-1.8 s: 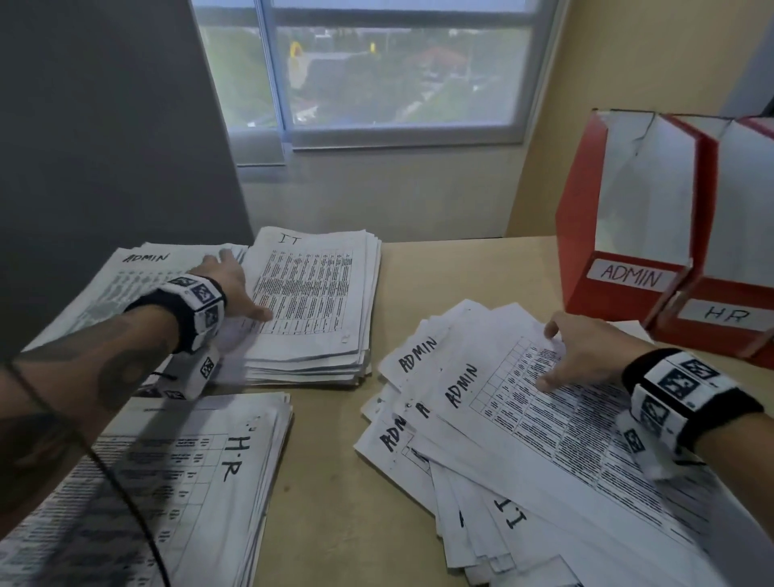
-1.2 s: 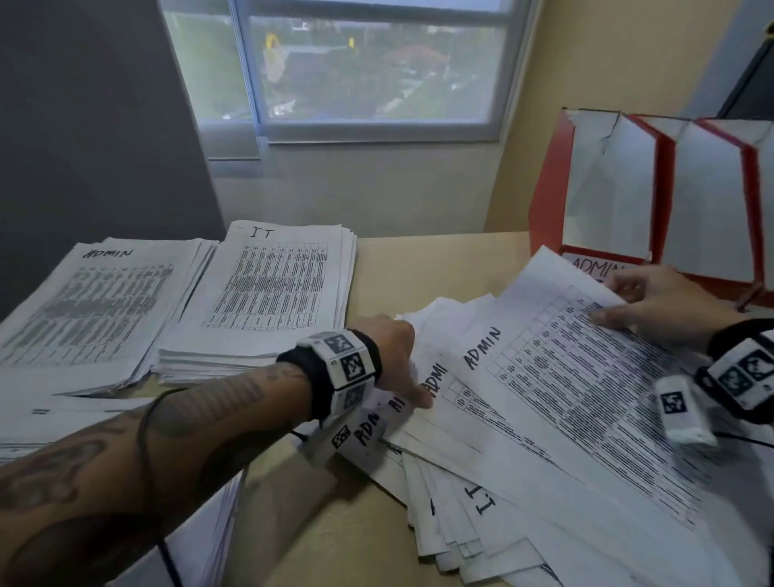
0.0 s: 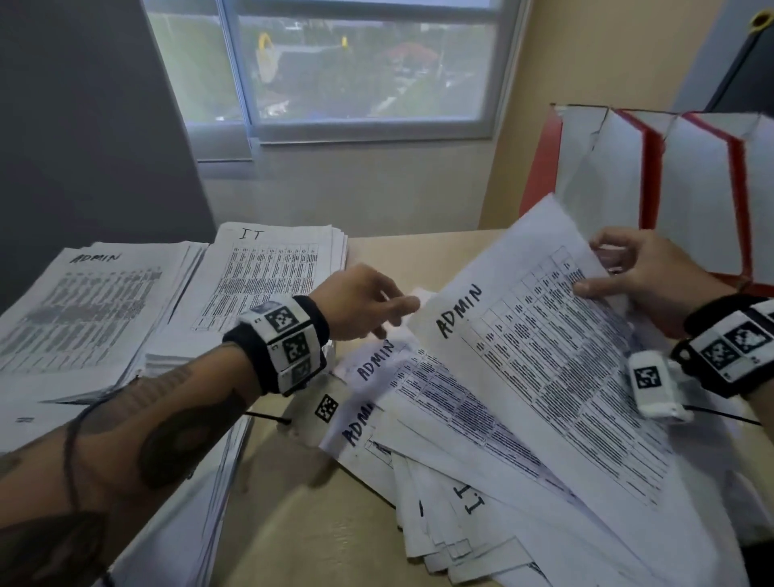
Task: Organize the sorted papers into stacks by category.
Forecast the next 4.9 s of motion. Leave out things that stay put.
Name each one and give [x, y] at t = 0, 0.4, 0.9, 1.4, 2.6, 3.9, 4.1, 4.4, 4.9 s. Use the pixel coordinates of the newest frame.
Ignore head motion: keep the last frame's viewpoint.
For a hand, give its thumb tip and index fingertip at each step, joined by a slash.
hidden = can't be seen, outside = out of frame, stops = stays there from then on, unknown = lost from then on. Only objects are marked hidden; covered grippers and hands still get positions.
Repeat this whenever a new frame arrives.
bunch of ADMIN sheets: [574, 375] [579, 385] [567, 382] [602, 391] [619, 387] [590, 377] [612, 370] [607, 369] [605, 382]
left hand: [416, 304]/[403, 316] [387, 328]/[367, 322] [422, 290]/[421, 306] [433, 418]/[389, 381] [448, 369]/[398, 376] [441, 323]/[446, 323] [407, 375]/[397, 362] [408, 377]/[385, 367] [388, 350]/[380, 343]
right hand: [576, 294]/[573, 258] [592, 312]/[575, 303] [557, 288]/[544, 280] [611, 306]/[609, 295] [614, 311]/[585, 255] [584, 281]/[576, 260] [610, 267]/[605, 219] [605, 273]/[605, 265] [605, 284]/[595, 275]

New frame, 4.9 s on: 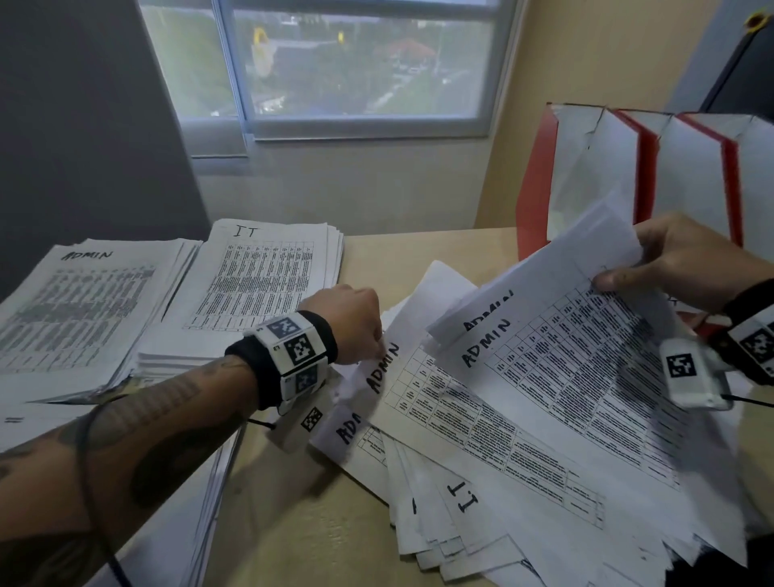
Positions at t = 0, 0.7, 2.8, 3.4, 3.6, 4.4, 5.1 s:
bunch of ADMIN sheets: [599, 381] [568, 369] [528, 198] [520, 223] [524, 223] [45, 273] [114, 294]
single ADMIN sheet: hidden hidden [532, 419] [532, 419] [532, 419] [488, 395] [518, 373]
left hand: [383, 349]/[375, 342] [431, 301]/[427, 291] [464, 203]/[447, 193] [451, 259]/[434, 269] [446, 264]/[434, 267] outside [170, 228]/[114, 194]
right hand: [599, 283]/[590, 274] [575, 280]/[549, 260] [673, 100]/[644, 130] [573, 222]/[581, 230] [597, 215]/[597, 203] [483, 383]/[491, 325] [534, 327]/[540, 321]

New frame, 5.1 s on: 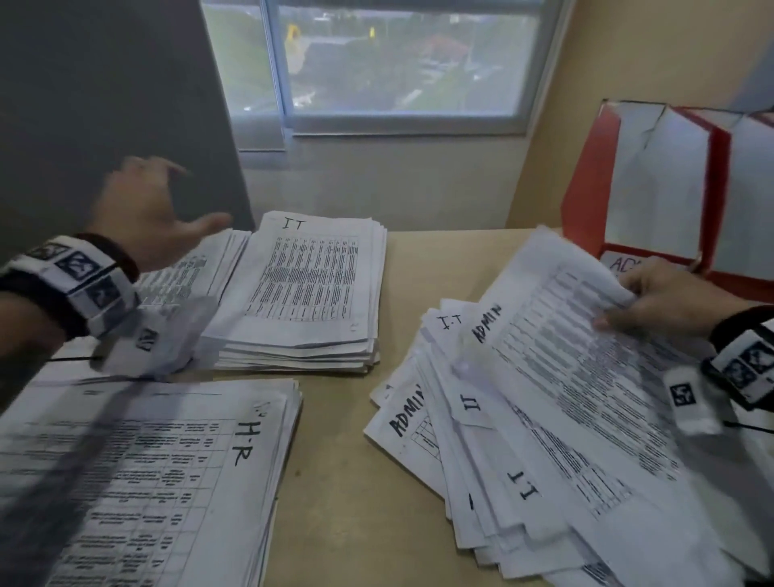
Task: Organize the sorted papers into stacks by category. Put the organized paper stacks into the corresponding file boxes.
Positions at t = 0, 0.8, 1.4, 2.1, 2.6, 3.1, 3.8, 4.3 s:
single ADMIN sheet: [587, 375] [382, 180] [145, 291] [161, 286] stops
bunch of IT sheets: hidden [537, 377] [521, 373] [667, 314] [719, 376] [619, 339] [770, 390] [611, 422]
left hand: [235, 217]/[184, 183] [299, 201]/[280, 224] [86, 322]/[27, 334] [464, 338]/[426, 310] [469, 294]/[443, 294] [510, 261]/[522, 247] [476, 421]/[468, 337] [423, 407]/[420, 378]
right hand: [592, 331]/[598, 324] [640, 261]/[664, 271] [532, 378]/[578, 361] [703, 309]/[702, 282] [752, 342]/[739, 309] [591, 280]/[596, 270] [764, 314]/[738, 311] [554, 381]/[528, 336]

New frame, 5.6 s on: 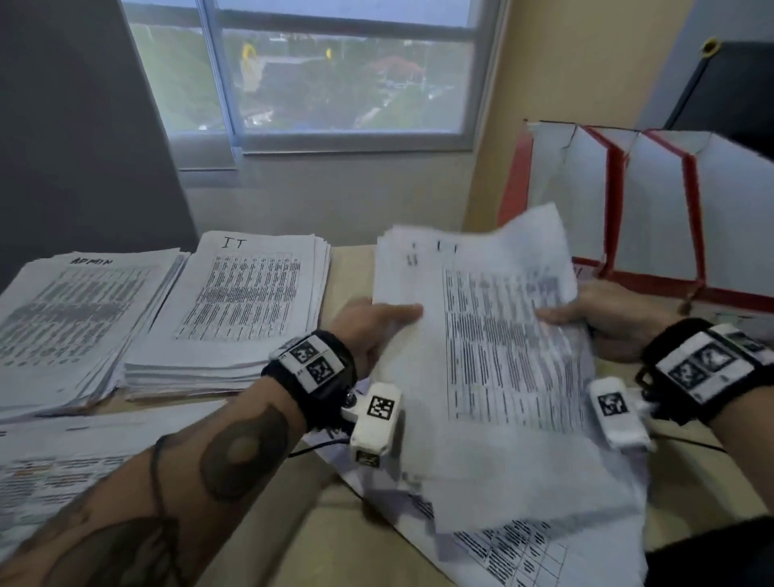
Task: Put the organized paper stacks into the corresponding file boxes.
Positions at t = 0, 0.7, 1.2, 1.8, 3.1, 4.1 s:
bunch of IT sheets: [502, 363] [534, 457] [530, 442] [543, 462] [518, 450] [514, 448]
left hand: [429, 318]/[410, 324] [426, 393]/[408, 328] [416, 340]/[411, 330] [416, 353]/[417, 327] [431, 303]/[425, 305] [425, 296]/[415, 289]
right hand: [537, 319]/[519, 304] [474, 386]/[464, 324] [489, 338]/[485, 321] [495, 361]/[488, 338] [504, 339]/[503, 300] [476, 352]/[476, 343]

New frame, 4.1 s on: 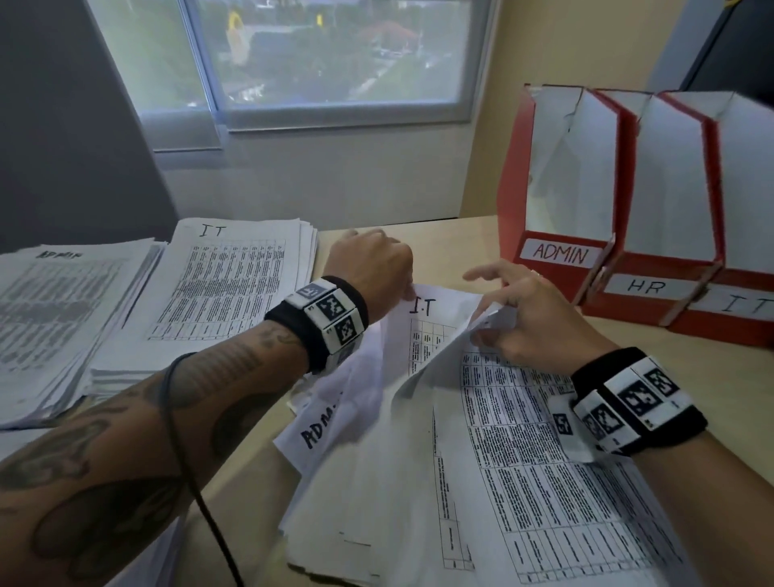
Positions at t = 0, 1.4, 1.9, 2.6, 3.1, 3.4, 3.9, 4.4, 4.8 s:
left hand: [417, 285]/[407, 277] [411, 347]/[408, 291] [431, 289]/[428, 296] [414, 317]/[404, 296] [462, 267]/[467, 291] [406, 341]/[398, 295] [467, 312]/[447, 319] [410, 342]/[402, 286] [414, 331]/[404, 299]
right hand: [473, 346]/[473, 336] [495, 363]/[476, 338] [483, 366]/[480, 348] [494, 360]/[474, 302] [489, 352]/[486, 319] [486, 355]/[487, 341] [477, 355]/[481, 338] [497, 358]/[481, 337] [497, 358]/[489, 346]

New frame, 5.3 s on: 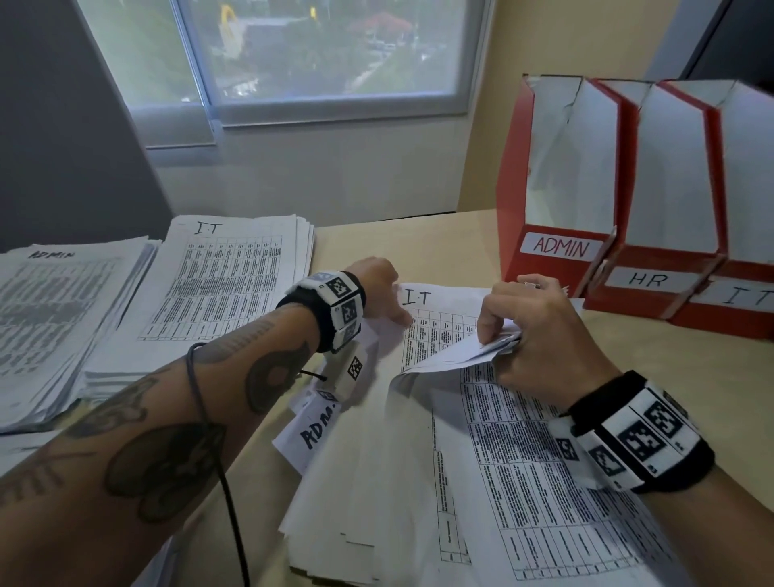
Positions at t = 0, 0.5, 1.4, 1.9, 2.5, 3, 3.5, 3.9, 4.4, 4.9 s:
left hand: [415, 318]/[392, 282] [425, 297]/[418, 270] [409, 313]/[392, 288] [472, 285]/[462, 301] [416, 298]/[398, 280] [414, 280]/[392, 287] [396, 324]/[377, 303] [392, 297]/[383, 290] [387, 294]/[377, 287] [392, 290]/[379, 288]
right hand: [496, 355]/[490, 342] [485, 355]/[490, 342] [481, 360]/[476, 347] [475, 362]/[479, 344] [481, 361]/[481, 342] [481, 367]/[483, 344] [489, 348]/[478, 286] [471, 358]/[479, 341] [477, 348]/[481, 303] [477, 360]/[477, 343]

